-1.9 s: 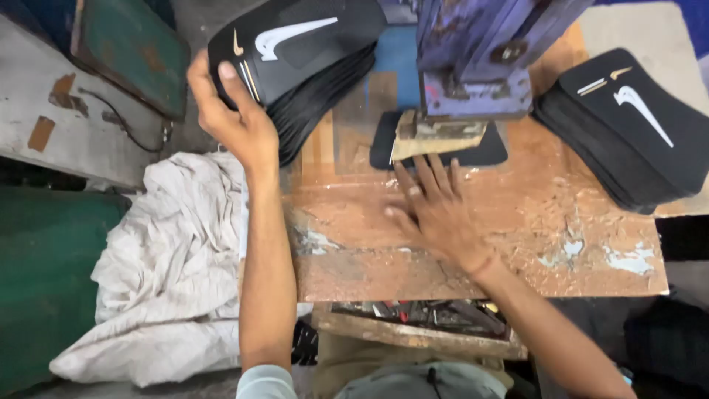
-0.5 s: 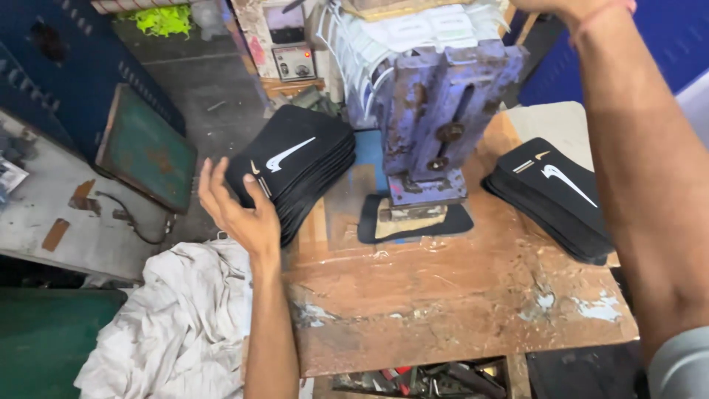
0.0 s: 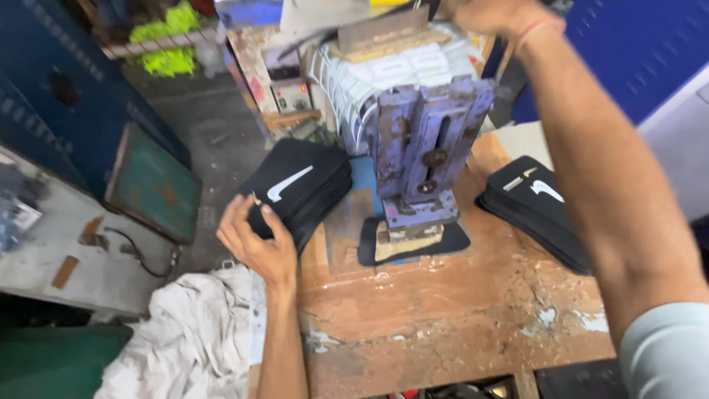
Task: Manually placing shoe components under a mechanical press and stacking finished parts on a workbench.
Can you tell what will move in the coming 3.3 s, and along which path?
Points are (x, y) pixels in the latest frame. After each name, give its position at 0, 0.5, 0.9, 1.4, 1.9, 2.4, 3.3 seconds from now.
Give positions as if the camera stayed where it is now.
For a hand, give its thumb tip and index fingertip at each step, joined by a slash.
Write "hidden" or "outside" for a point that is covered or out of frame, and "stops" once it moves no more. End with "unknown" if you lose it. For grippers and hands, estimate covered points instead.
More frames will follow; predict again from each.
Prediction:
black shoe panel with white logo: (414, 244) (414, 244) (414, 244) (365, 178) (255, 188) (260, 190) (267, 183)
black shoe panel with white logo: (543, 197) (543, 197) (543, 197) (543, 197) (544, 198) (438, 303) (409, 221)
yellow utility knife: (393, 3) (674, 215) outside hidden hidden hidden hidden
left hand: (262, 209)/(249, 198) (353, 219)/(341, 201) (333, 232)/(324, 231) (279, 193)/(266, 189) (213, 206)/(203, 198) stops

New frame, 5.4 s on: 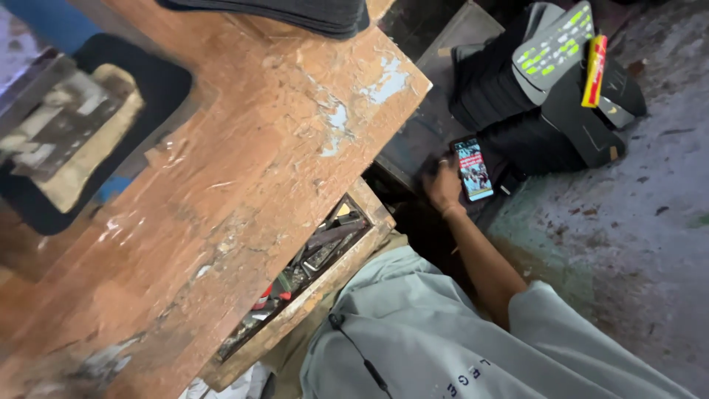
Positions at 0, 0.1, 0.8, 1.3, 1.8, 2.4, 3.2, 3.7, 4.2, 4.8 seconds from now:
black shoe panel with white logo: (89, 133) (89, 133) outside outside outside outside (297, 276) (300, 287) stops
black shoe panel with white logo: (271, 6) (271, 6) (240, 188) (191, 187) (107, 171) stops
black shoe panel with white logo: hidden hidden outside outside outside outside outside (250, 16) (225, 213) (234, 209)
right hand: (432, 172)/(444, 160) (440, 144)/(451, 136) (284, 204)/(260, 180) (215, 296)/(172, 239) (144, 277)/(92, 230) (223, 284)/(175, 258) (270, 252)/(248, 234) (273, 55)/(263, 5) (230, 240)/(222, 215) (234, 233)/(225, 214)

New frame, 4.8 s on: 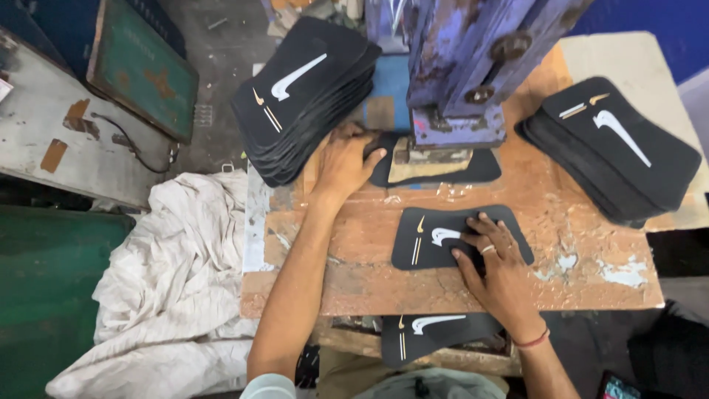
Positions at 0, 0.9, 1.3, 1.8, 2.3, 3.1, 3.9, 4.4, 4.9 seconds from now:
black shoe panel with white logo: (434, 165) (351, 95) (303, 77) (299, 77) (291, 71) (291, 71) (291, 71) (291, 71) hidden
black shoe panel with white logo: (462, 237) (431, 158) (430, 163) (430, 163) (430, 163) (430, 163) (430, 163) (437, 155) (324, 79)
black shoe panel with white logo: (620, 137) (620, 137) (620, 137) (620, 137) (620, 137) (620, 137) (615, 126) (453, 231) (431, 161)
left hand: (380, 148)/(376, 132) (301, 100)/(301, 90) (231, 95)/(221, 84) (230, 98)/(221, 88) (234, 105)/(209, 69) (243, 104)/(220, 68) (372, 141)/(362, 116) (384, 148)/(376, 124) (258, 100)/(253, 86)
right hand: (457, 250)/(466, 235) (381, 215)/(393, 172) (391, 232)/(395, 188) (618, 316)/(606, 316) (547, 292)/(525, 289) (547, 291)/(526, 286) (588, 158)/(635, 124) (424, 267)/(434, 236) (385, 221)/(394, 173)

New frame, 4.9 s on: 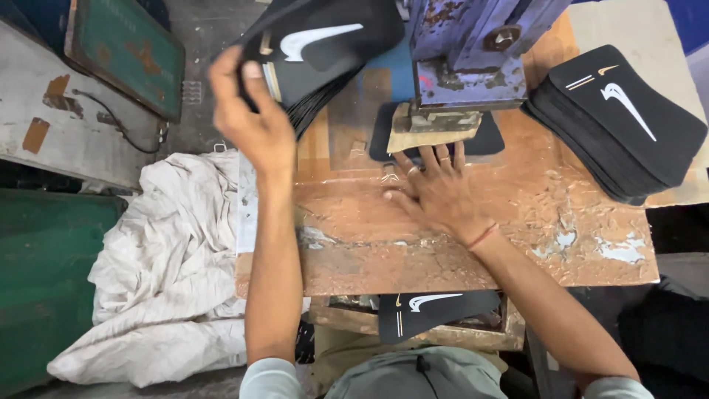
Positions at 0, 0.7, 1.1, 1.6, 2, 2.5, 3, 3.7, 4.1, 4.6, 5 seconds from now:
black shoe panel with white logo: (321, 41) (290, 23) (285, 22) (290, 33) (290, 33) (290, 33) (290, 33) hidden hidden hidden hidden
black shoe panel with white logo: (436, 135) (434, 135) (434, 135) (434, 135) (434, 135) (434, 135) (438, 134) (300, 20) (286, 22) (287, 21) (294, 23)
black shoe panel with white logo: (627, 112) (627, 112) (627, 112) (526, 198) (452, 215) (453, 214) (452, 217) (436, 128) (437, 138) stops
black shoe panel with white logo: hidden hidden hidden (634, 107) (634, 107) (634, 107) (634, 107) (634, 107) (634, 107) (634, 107) (599, 125)
left hand: (248, 66)/(242, 50) (218, 59)/(209, 42) (218, 60)/(207, 39) (229, 65)/(185, 23) (275, 64)/(258, 40) (365, 111)/(359, 93) (385, 130)/(377, 107) (222, 54)/(211, 38) (210, 64)/(202, 47) (212, 65)/(204, 49) (235, 68)/(208, 29)
right hand: (387, 198)/(397, 148) (426, 257)/(428, 214) (457, 243)/(465, 202) (545, 227)/(547, 196) (438, 238)/(450, 211) (443, 236)/(452, 210) (429, 251)/(440, 218) (384, 197)/(394, 148) (418, 249)/(422, 203) (432, 255)/(438, 214) (597, 149)/(616, 126)

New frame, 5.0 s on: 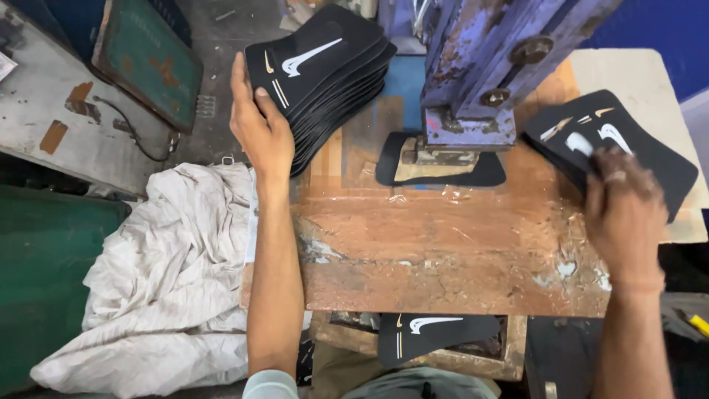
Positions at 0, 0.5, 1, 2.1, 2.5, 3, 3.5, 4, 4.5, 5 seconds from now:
black shoe panel with white logo: (440, 165) (440, 165) (440, 165) (322, 59) (313, 58) (310, 50) (305, 47) stops
black shoe panel with white logo: (589, 155) (458, 226) (461, 224) (438, 154) (442, 162) stops
black shoe panel with white logo: (629, 142) (629, 142) (629, 142) (629, 142) (629, 142) (629, 142) (547, 196) (511, 237) stops
left hand: (255, 87)/(234, 52) (305, 91)/(293, 68) (378, 138)/(371, 123) (250, 79)/(240, 66) (240, 86)/(231, 72) (241, 85)/(225, 68) (251, 84)/(214, 53) (314, 82)/(301, 59) (382, 116)/(379, 89) (394, 142)/(391, 124)
right hand: (588, 178)/(605, 157) (441, 254)/(453, 232) (445, 252)/(455, 230) (387, 215)/(398, 172) (420, 268)/(424, 224) (445, 270)/(450, 228) (549, 228)/(554, 199) (681, 362)/(690, 367) (593, 398)/outside (680, 366)/(683, 363)

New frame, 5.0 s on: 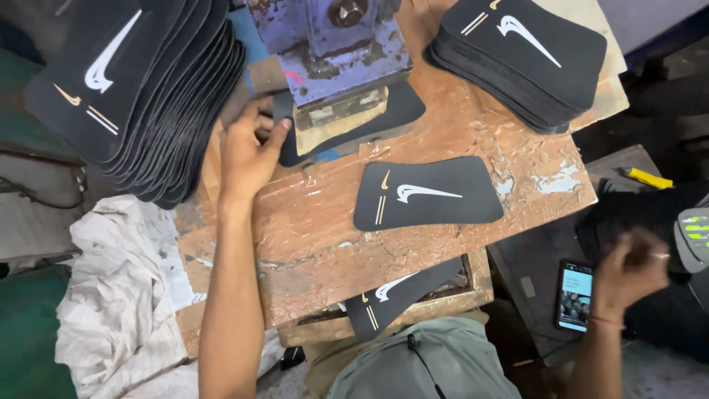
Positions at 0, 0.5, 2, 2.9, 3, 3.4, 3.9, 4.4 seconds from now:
black shoe panel with white logo: (348, 124) (145, 69) (122, 64) (134, 69) (134, 69) (134, 69) (134, 69) hidden
black shoe panel with white logo: (428, 194) (390, 197) (341, 127) (341, 127) (341, 127) (341, 127) (268, 111) (34, 61)
black shoe panel with white logo: (526, 42) (526, 42) (526, 42) (473, 95) (453, 156) (387, 190) (378, 199) (327, 120)
left hand: (284, 123)/(273, 104) (72, 120)/(58, 107) (53, 119)/(25, 105) (62, 118)/(5, 115) (90, 122)/(48, 110) (276, 123)/(256, 107) (276, 108)/(264, 89) (35, 108)/outside
right hand: (618, 240)/(621, 236) (346, 277)/(354, 217) (549, 272)/(577, 279) (486, 122)/(483, 97) (454, 182)/(453, 159) (385, 209)/(393, 192) (352, 282)/(348, 223) (303, 204)/(296, 149)

